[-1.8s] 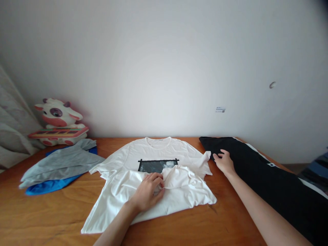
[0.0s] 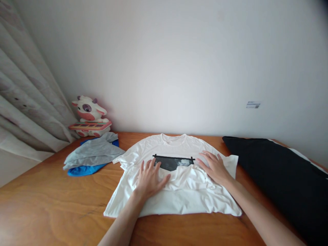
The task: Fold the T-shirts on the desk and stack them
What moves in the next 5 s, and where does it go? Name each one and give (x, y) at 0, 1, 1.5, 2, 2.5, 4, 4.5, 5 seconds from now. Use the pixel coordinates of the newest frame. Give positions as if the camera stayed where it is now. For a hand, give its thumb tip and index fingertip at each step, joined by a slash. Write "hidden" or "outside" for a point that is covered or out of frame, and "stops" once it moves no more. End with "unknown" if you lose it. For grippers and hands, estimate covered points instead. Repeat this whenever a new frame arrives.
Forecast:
white T-shirt with dark print: (173, 174) (180, 207) (178, 201) (179, 196) (180, 196) (181, 201) (181, 218) (186, 202)
left hand: (168, 174)/(161, 163) (129, 237)/(125, 222) (132, 220)/(135, 199) (129, 221)/(127, 215) (127, 214)/(122, 211) (113, 224)/(114, 223) outside (127, 173)/(128, 176)
right hand: (197, 161)/(198, 157) outside outside outside (256, 230)/(252, 225) (309, 244)/(290, 228) unknown

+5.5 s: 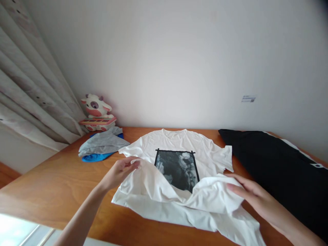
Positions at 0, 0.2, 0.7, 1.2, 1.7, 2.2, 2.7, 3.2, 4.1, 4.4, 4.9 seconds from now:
white T-shirt with dark print: (177, 179) (176, 179) (175, 177) (175, 173) (173, 172) (176, 172) (176, 173) (175, 172) (179, 168) stops
left hand: (139, 166)/(141, 170) (147, 190)/(154, 175) (128, 149)/(120, 146) (122, 146)/(122, 146) (127, 148)/(126, 147) (142, 154)/(147, 146) (141, 161)/(144, 159) (142, 156)/(145, 153) (154, 132)/(155, 133) (156, 140)/(158, 136) (160, 153)/(157, 145)
right hand: (228, 186)/(218, 181) (220, 209)/(211, 195) (209, 183)/(207, 172) (201, 173)/(198, 167) (141, 165)/(137, 161) (150, 146)/(150, 144) (154, 151)/(155, 147) (157, 153)/(157, 149) (160, 153)/(157, 149) (163, 154)/(160, 149) (169, 145)/(169, 142)

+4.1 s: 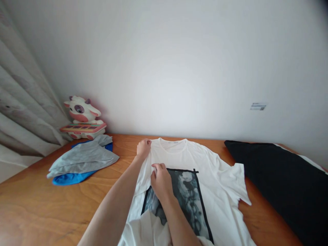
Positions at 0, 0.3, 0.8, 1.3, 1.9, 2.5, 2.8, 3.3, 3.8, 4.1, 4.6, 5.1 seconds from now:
white T-shirt with dark print: (179, 193) (179, 197) (179, 198) (175, 202) (172, 198) (174, 197) (174, 196) (173, 198) (174, 199) (174, 199) (172, 198) (170, 197)
left hand: (150, 142)/(151, 143) (152, 153)/(154, 148) (156, 172)/(153, 160) (156, 174)/(153, 161) (156, 174)/(156, 167) (210, 168)/(215, 164) (212, 161)/(214, 159) (201, 160)/(196, 150) (193, 169)/(187, 152) (189, 158)/(191, 154) (211, 168)/(210, 160) (207, 154)/(206, 151)
right hand: (156, 173)/(152, 167) (159, 174)/(156, 166) (167, 162)/(167, 158) (174, 167)/(174, 163) (234, 180)/(236, 181) (237, 180)/(237, 179) (232, 179)/(231, 180) (213, 196)/(210, 184) (226, 204)/(217, 189) (228, 198)/(222, 199) (223, 191)/(215, 184) (215, 187)/(209, 175)

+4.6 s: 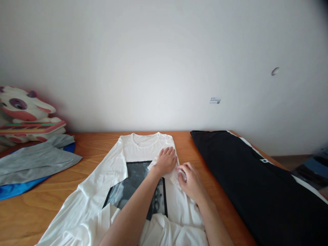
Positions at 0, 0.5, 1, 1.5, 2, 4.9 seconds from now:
white T-shirt with dark print: (141, 190) (141, 190) (142, 197) (142, 197) (139, 203) (133, 226)
left hand: (176, 157)/(176, 150) (173, 145)/(174, 143) (130, 173)/(136, 168) (107, 190)/(113, 185) (98, 213)/(99, 211) (85, 185)/(82, 184)
right hand: (182, 174)/(177, 169) (175, 173)/(173, 163) (178, 173)/(172, 165) (177, 175)/(177, 166) (187, 178)/(185, 177) (197, 182)/(201, 187)

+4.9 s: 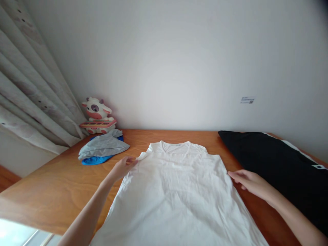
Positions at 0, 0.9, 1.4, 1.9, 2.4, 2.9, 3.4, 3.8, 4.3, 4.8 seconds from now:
white T-shirt with dark print: (177, 191) (176, 173) (177, 175) (176, 180) (176, 180) (176, 180) (176, 180) (176, 180) (176, 180) (177, 173)
left hand: (139, 161)/(135, 161) (139, 139)/(138, 141) (143, 145)/(145, 136) (171, 150)/(168, 146) (155, 151)/(151, 145) (155, 151)/(151, 145) (155, 153)/(152, 147) (154, 154)/(151, 148) (155, 155)/(152, 150) (152, 150)/(148, 146)
right hand: (229, 172)/(232, 179) (215, 146)/(210, 143) (208, 147)/(205, 139) (176, 151)/(177, 147) (199, 152)/(203, 146) stops

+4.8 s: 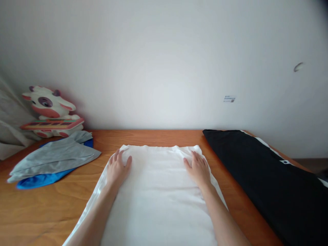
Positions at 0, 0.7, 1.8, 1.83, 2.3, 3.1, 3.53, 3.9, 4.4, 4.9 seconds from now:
white T-shirt with dark print: (158, 193) (179, 200) (289, 178) (288, 178) (290, 186) (202, 145) stops
grey and blue clothes: (54, 160) (54, 160) (54, 160) (54, 160) (54, 160) (54, 160) (54, 160) (51, 163) (50, 162) (117, 168)
left hand: (130, 158)/(125, 153) (149, 147)/(148, 147) (257, 214)/(275, 208) (258, 211)/(276, 207) outside/(294, 241) (130, 175)/(135, 168) (94, 167)/(91, 158) (93, 162)/(85, 154) (76, 151)/(67, 146) (150, 196)/(162, 180)
right hand: (186, 160)/(191, 152) (205, 177)/(205, 176) outside/(327, 189) outside outside/(324, 189) (170, 169)/(168, 167) (171, 170)/(171, 167) (170, 172)/(170, 170) (169, 173)/(169, 171) (165, 178)/(168, 157)

